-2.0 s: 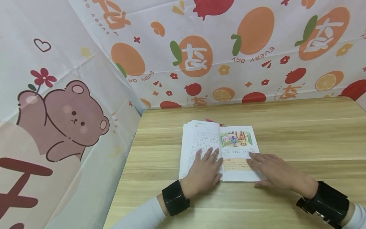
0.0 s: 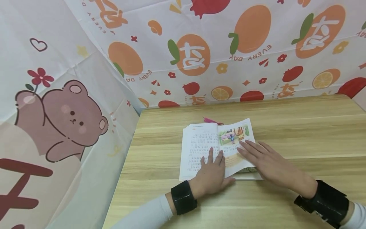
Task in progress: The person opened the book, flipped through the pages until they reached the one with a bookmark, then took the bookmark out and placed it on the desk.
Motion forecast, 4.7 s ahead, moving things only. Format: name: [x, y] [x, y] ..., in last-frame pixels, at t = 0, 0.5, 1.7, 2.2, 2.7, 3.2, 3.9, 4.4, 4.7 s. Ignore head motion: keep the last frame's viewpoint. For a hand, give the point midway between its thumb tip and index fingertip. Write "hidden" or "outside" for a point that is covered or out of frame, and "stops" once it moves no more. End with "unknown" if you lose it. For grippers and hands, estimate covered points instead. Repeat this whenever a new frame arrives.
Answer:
left hand: [221, 167] [214, 162] [213, 168] [214, 169] [217, 171] [216, 161] [213, 170] stops
right hand: [239, 156] [235, 159] [242, 171] [243, 168] [236, 157] [233, 156] [241, 171] stops

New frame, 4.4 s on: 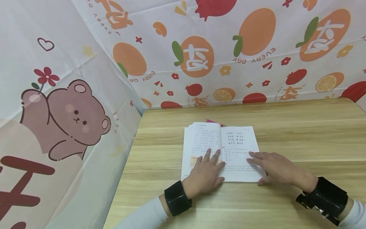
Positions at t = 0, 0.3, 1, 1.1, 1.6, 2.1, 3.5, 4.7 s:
brown bookmark with pink tassel: [214, 122] [214, 122] [214, 122] [214, 122] [214, 122] [214, 122] [228, 148] [242, 137]
right hand: [244, 174] [244, 173] [241, 162] [239, 159] [238, 160] [243, 175] [227, 144] [237, 130]

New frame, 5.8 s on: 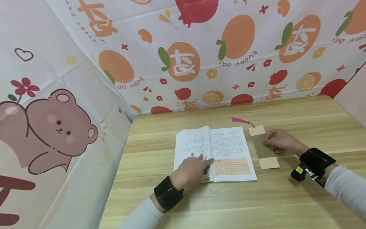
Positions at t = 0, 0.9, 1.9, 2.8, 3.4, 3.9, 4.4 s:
yellow illustrated paperback book: [213, 154] [212, 155] [215, 153] [231, 152] stops
left hand: [203, 170] [196, 174] [194, 170] [221, 167] [219, 176] [215, 174] [214, 175]
right hand: [257, 142] [236, 158] unknown

